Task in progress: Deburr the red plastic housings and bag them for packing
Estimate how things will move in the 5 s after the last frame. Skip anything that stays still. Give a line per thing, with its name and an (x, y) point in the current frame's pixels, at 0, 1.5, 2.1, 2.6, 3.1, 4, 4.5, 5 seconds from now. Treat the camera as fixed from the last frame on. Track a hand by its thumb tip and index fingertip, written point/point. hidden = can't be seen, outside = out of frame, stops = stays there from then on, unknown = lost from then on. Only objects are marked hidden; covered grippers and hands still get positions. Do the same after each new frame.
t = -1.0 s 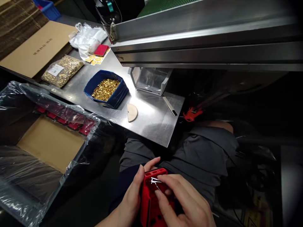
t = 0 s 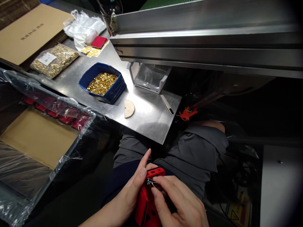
red and black plastic housing: (148, 199) (150, 189) (140, 193) (139, 211) (139, 211) (141, 215) (146, 214) (145, 201)
metal nail clipper: (153, 183) (168, 166) (153, 183) (142, 192) (140, 191) (136, 191) (164, 169) (145, 197)
left hand: (143, 165)/(149, 151) (133, 171)/(152, 157) (121, 178)/(143, 161) (132, 181)/(156, 182) (133, 180)/(153, 181) (134, 181)/(161, 192) (134, 184)/(159, 189) (127, 200)/(153, 170)
right hand: (158, 191)/(153, 182) (167, 175)/(166, 165) (159, 193)/(156, 182) (157, 197)/(148, 189) unknown

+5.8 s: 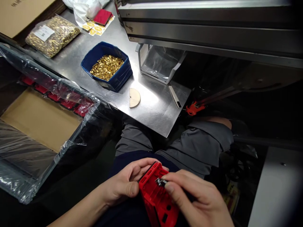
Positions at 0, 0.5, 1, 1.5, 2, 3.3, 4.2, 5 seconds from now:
red and black plastic housing: (159, 195) (141, 182) (137, 178) (143, 170) (142, 175) (139, 219) (140, 216) (140, 216)
metal nail clipper: (162, 183) (162, 121) (157, 114) (156, 113) (156, 113) (177, 199) stops
left hand: (138, 190)/(159, 163) (119, 158)/(148, 153) (117, 148)/(151, 151) (123, 147)/(150, 148) (129, 145)/(154, 151) (142, 224)/(162, 193) (147, 206)/(164, 193) (143, 204)/(163, 198)
right hand: (168, 186)/(161, 184) (163, 122)/(162, 120) (157, 117)/(158, 112) (156, 167)/(150, 166) (167, 131)/(162, 131) (183, 212)/(176, 199) (182, 209)/(173, 200) (181, 211)/(175, 197)

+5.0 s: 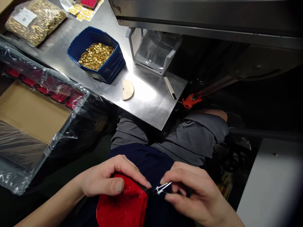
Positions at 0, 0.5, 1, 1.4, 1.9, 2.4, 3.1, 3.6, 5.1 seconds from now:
red and black plastic housing: (124, 205) (124, 206) (124, 207) (119, 203) (124, 155) (131, 145) (146, 150) (138, 164) (111, 168)
metal nail clipper: (163, 188) (158, 191) (166, 209) (167, 191) (153, 106) stops
left hand: (125, 193)/(150, 188) (125, 200)/(150, 191) (122, 203)/(150, 191) (116, 205)/(148, 190) (122, 134)/(134, 140) (129, 130)/(139, 136) (136, 135)/(145, 128) (141, 140)/(147, 149) (104, 142)/(127, 140)
right hand: (168, 199)/(163, 186) (163, 203)/(159, 192) (170, 217)/(164, 209) (172, 205)/(165, 190) (148, 107)/(155, 104) (141, 137)/(134, 122) (163, 142)/(154, 129) (147, 149)/(150, 147) (106, 136)/(109, 125)

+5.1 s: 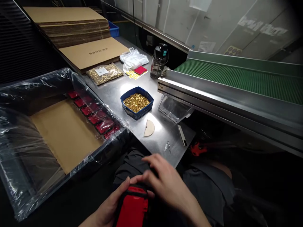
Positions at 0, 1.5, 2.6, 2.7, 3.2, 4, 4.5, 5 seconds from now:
red and black plastic housing: (133, 208) (142, 219) stops
beige half-round pad: (149, 128) outside outside outside outside outside outside outside
left hand: (132, 176)/(148, 179) (149, 183)/(158, 187) (150, 179)/(159, 191) (150, 179)/(159, 191) (149, 180)/(158, 193) (150, 181)/(159, 193) (151, 180)/(161, 194) (152, 180)/(162, 196)
right hand: (141, 171)/(140, 160) outside outside outside outside outside outside outside

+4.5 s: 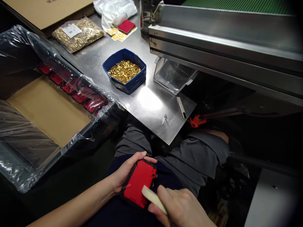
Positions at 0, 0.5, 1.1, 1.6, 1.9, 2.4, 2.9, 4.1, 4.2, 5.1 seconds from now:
beige half-round pad: (154, 199) (149, 194) (155, 203) (146, 198) (148, 197) (143, 188) (148, 181) (143, 175) (150, 190) (139, 187)
left hand: (146, 151)/(157, 162) (147, 152)/(158, 164) (147, 153)/(157, 166) (145, 153)/(155, 166) (141, 155)/(153, 165) (139, 155)/(152, 165) (139, 156)/(151, 165) (139, 155)/(152, 164) (139, 155)/(152, 164) (141, 153)/(149, 170)
right hand: (148, 208)/(156, 203) (147, 202)/(153, 200) (147, 204)/(155, 204) (144, 201)/(149, 199) (143, 194)/(148, 193) (142, 190)/(148, 191) (148, 189)/(151, 189) (145, 184)/(145, 183) (145, 186)/(147, 187) (139, 194)/(147, 193)

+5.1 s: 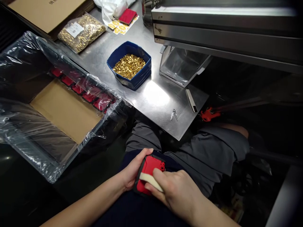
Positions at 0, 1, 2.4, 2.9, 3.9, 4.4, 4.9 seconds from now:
red and black plastic housing: (150, 175) (148, 177) (154, 174) (146, 173) (135, 154) (134, 156) (139, 157)
beige half-round pad: (151, 182) (163, 176) (155, 189) (165, 105) (153, 89) stops
orange air blow gun: (209, 115) (209, 115) (209, 115) (209, 115) (192, 163) (161, 163) (184, 153)
left hand: (152, 149)/(160, 166) (149, 150)/(161, 159) (159, 150)/(166, 165) (141, 147)/(158, 153) (127, 140)/(137, 137) (128, 142)/(136, 139) (141, 171)/(144, 139)
right hand: (153, 189)/(159, 189) (161, 177)/(161, 177) (161, 201)/(167, 195) (171, 107)/(173, 109) (201, 163)/(191, 159) (175, 173)/(174, 170) (196, 162)/(196, 164)

